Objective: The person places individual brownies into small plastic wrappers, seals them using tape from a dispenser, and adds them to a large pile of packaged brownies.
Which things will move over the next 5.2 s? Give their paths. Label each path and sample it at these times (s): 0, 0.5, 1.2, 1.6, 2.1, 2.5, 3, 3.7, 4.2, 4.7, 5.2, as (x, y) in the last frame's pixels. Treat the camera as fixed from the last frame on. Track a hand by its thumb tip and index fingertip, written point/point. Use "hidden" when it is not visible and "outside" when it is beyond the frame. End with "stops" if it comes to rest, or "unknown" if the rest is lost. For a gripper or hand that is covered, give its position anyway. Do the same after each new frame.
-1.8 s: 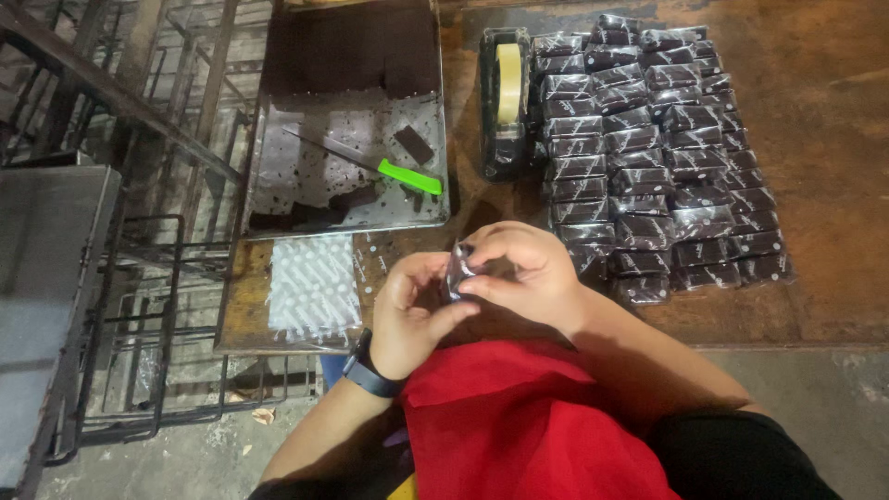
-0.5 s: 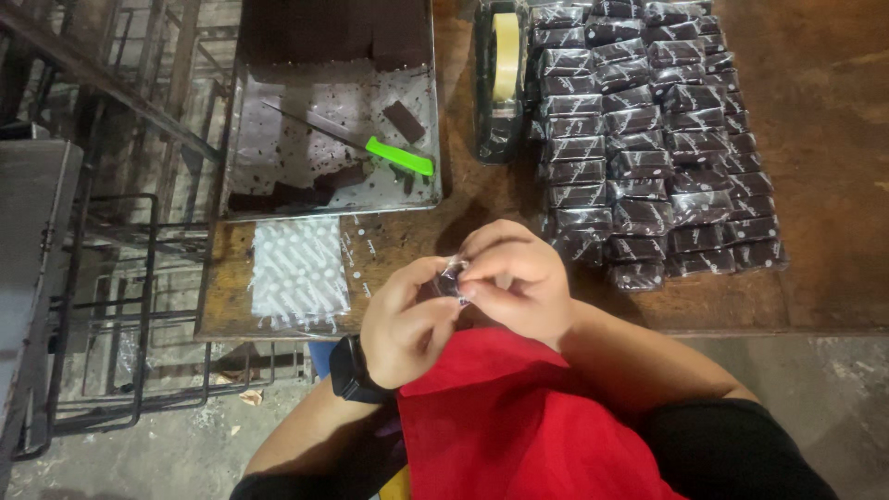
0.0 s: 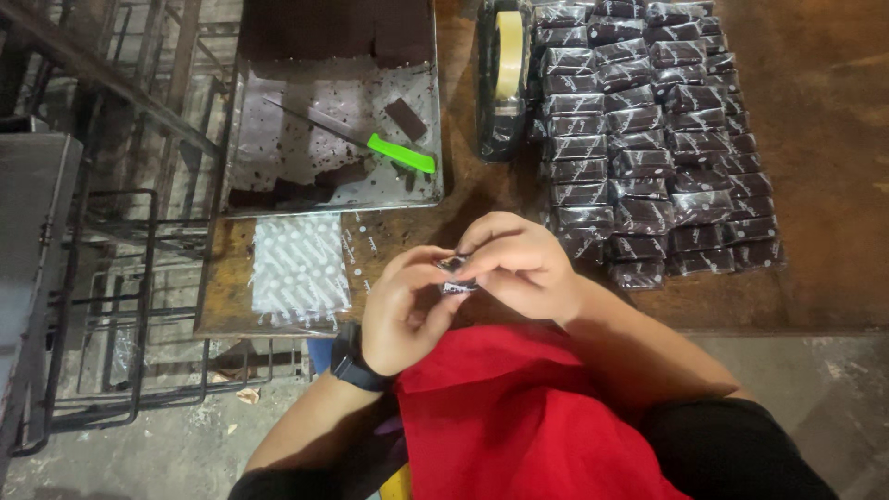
brownie in printed plastic wrap: (456, 275) (452, 275) (424, 264) (435, 273) (445, 279) (442, 282) (464, 283) (458, 287) (523, 295) (740, 234) (731, 238)
clear printed plastic wrapper: (299, 265) (299, 265) (299, 265) (299, 265) (299, 265) (299, 265) (299, 265) (299, 265) (299, 265) (299, 265) (317, 285)
small piece of clear tape: hidden hidden (462, 161) (434, 257) hidden hidden hidden hidden hidden hidden hidden
left hand: (460, 294)/(446, 271) (456, 291)/(453, 273) (436, 273)/(415, 239) (447, 283)/(434, 248) (448, 289)/(440, 260) (454, 293)/(438, 262) (465, 304)/(439, 272) (476, 295)/(462, 249) (491, 328)/(493, 259) (306, 354)/(292, 338) (292, 329)/(291, 327)
right hand: (478, 274)/(464, 276) (522, 89)/(523, 95) (470, 163)/(471, 169) (450, 248)/(448, 242) (451, 260)/(452, 250) (451, 265)/(449, 253) (463, 266)/(450, 240) (468, 263)/(463, 230) (539, 313)/(522, 277) (750, 264)/(769, 231) (740, 265)/(752, 232)

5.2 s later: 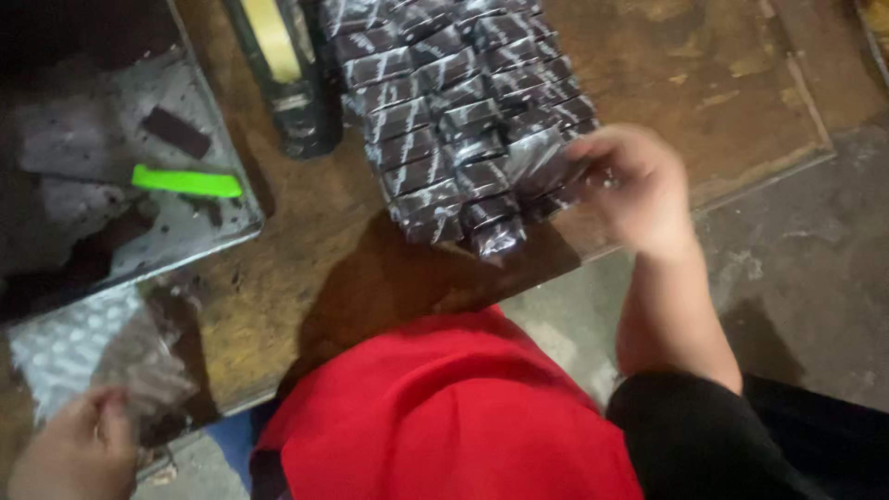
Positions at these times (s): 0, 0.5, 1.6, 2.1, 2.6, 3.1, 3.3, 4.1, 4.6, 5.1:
brownie in printed plastic wrap: (558, 169) (445, 257) (438, 265) stops
clear printed plastic wrapper: (108, 364) (47, 346) (290, 327) (278, 317) (308, 330) (318, 320) (308, 295) (295, 282) stops
left hand: (122, 404)/(122, 399) (85, 396)/(79, 389) (329, 342)/(327, 329) (318, 350)/(309, 342) (338, 375)/(341, 354) (331, 370)/(337, 354) (327, 367)/(333, 344) (6, 173)/outside unknown
right hand: (574, 188)/(577, 153) (467, 275)/(459, 248) (346, 322)/(324, 303) (321, 333)/(304, 322) (380, 332)/(360, 330) (365, 352)/(333, 310) (348, 348)/(335, 278) (385, 302)/(366, 286) (399, 301)/(378, 277) (385, 334)/(366, 317)

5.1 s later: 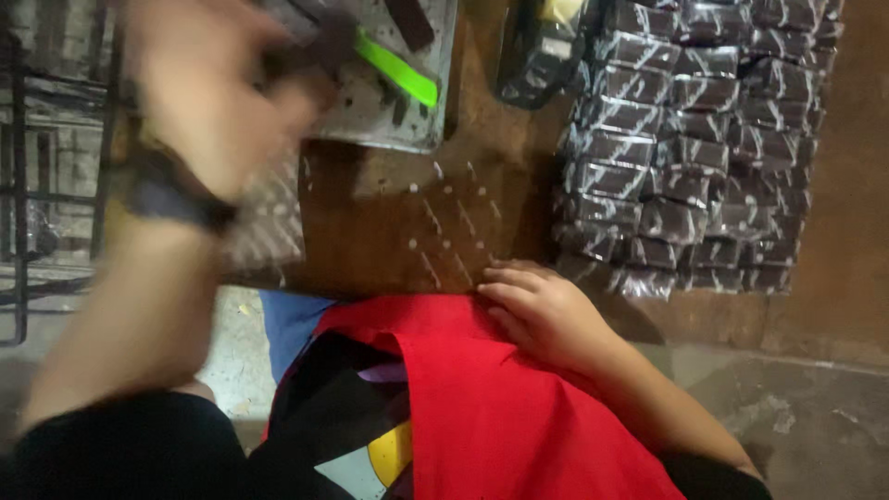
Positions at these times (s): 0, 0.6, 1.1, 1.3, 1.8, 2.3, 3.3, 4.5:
clear printed plastic wrapper: (453, 222) (453, 222) (466, 227) (464, 233) (460, 212) (461, 220) (463, 248) (447, 244)
dark rectangular brownie piece: (308, 53) (463, 230) (463, 230) (463, 230) (459, 223) (461, 230) (461, 259) (446, 253)
left hand: (306, 72)/(259, 36) (433, 281)/(424, 238) (421, 289)/(429, 272) (435, 273)/(428, 263) (438, 214)/(430, 181) (429, 224)/(435, 200) (440, 269)/(473, 250) (421, 271)/(416, 239)
right hand: (494, 317)/(484, 291) (492, 318)/(484, 291) (477, 300)/(482, 284) (475, 287)/(485, 267) (480, 203)/(485, 199) (477, 204)/(482, 200) (484, 219)/(481, 203) (461, 252)/(471, 221)

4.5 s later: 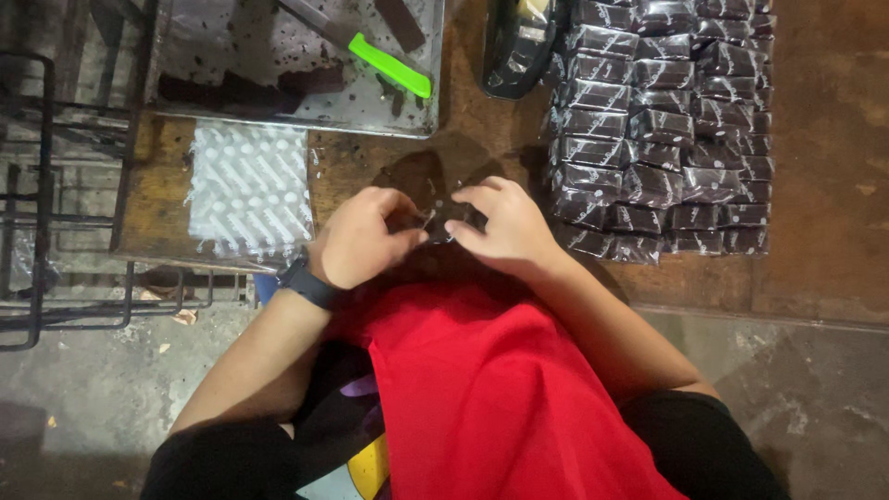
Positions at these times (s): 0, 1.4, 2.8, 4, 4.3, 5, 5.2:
clear printed plastic wrapper: (440, 219) (443, 218) (443, 235) (482, 228) (476, 241) (460, 253) (456, 234)
dark rectangular brownie piece: (440, 222) (445, 222) (443, 236) (484, 233) (477, 245) (460, 258) (454, 238)
left hand: (419, 241)/(412, 221) (419, 213)/(423, 185) (436, 250)/(440, 217) (472, 264)/(481, 241) (467, 280)/(493, 268) (453, 269)/(463, 240) (442, 256)/(457, 237)
right hand: (453, 227)/(459, 200) (458, 213)/(459, 193) (467, 245)/(461, 238) (491, 257)/(505, 235) (491, 269)/(496, 252) (491, 260)/(481, 257) (517, 173)/(521, 161)

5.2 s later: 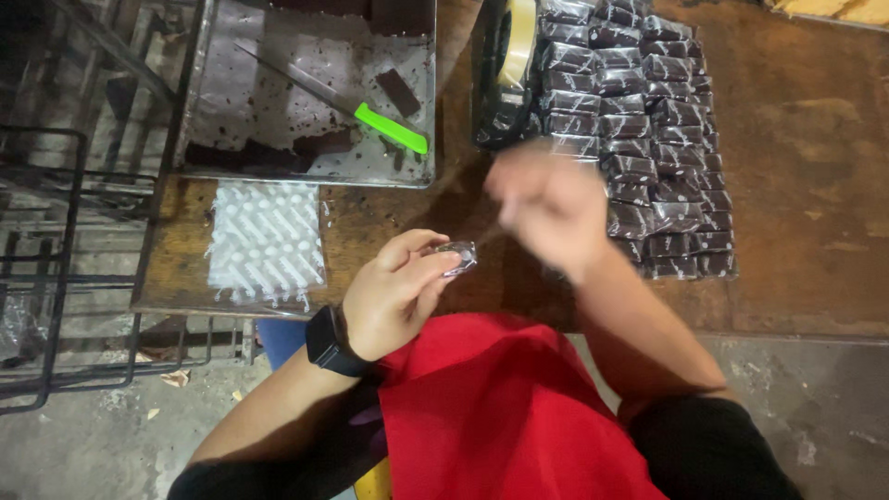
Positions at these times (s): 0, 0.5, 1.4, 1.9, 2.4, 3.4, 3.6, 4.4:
clear printed plastic wrapper: (453, 258) (432, 247) (426, 260) (437, 261) (446, 260) (443, 243) (444, 254) (437, 269)
dark rectangular brownie piece: (453, 258) (432, 247) (426, 260) (437, 261) (446, 260) (443, 243) (444, 254) (437, 269)
left hand: (442, 279)/(455, 259) (421, 272)/(429, 251) (431, 269)/(428, 226) (436, 275)/(440, 237) (437, 284)/(426, 247) (439, 272)/(408, 233) (433, 281)/(443, 260) (427, 291)/(444, 278)
right hand: (501, 204)/(503, 194) (532, 69)/(526, 70) (444, 231)/(440, 222) (454, 245)/(457, 232) (460, 229)/(458, 214) (451, 276)/(476, 238) (455, 279)/(463, 258) (458, 265)/(453, 264)

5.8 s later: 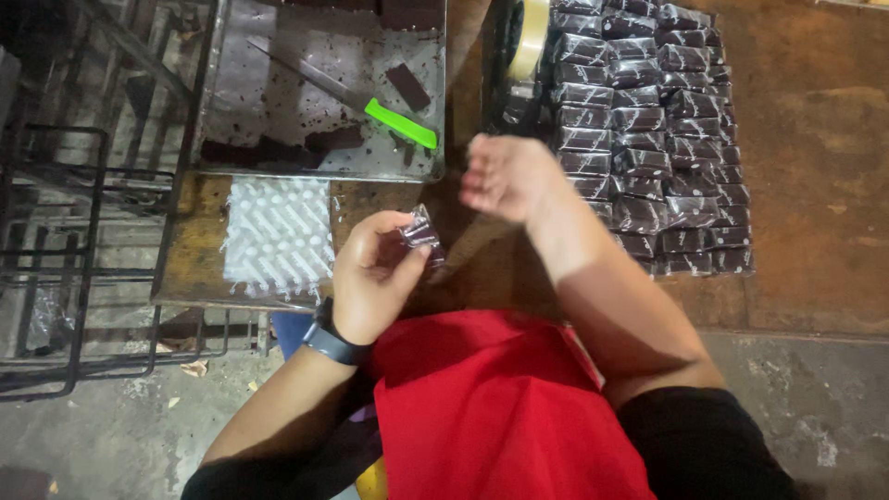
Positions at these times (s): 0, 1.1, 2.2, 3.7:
clear printed plastic wrapper: (421, 237) (446, 269) (465, 247) (677, 252)
dark rectangular brownie piece: (421, 237) (446, 269) (465, 247) (677, 252)
left hand: (426, 251)/(407, 217) (445, 282)/(445, 255) (459, 270)/(463, 215) (259, 285)/(258, 276)
right hand: (483, 135)/(478, 147) (459, 250)/(465, 231) (468, 268)/(477, 209) (687, 262)/(694, 235)

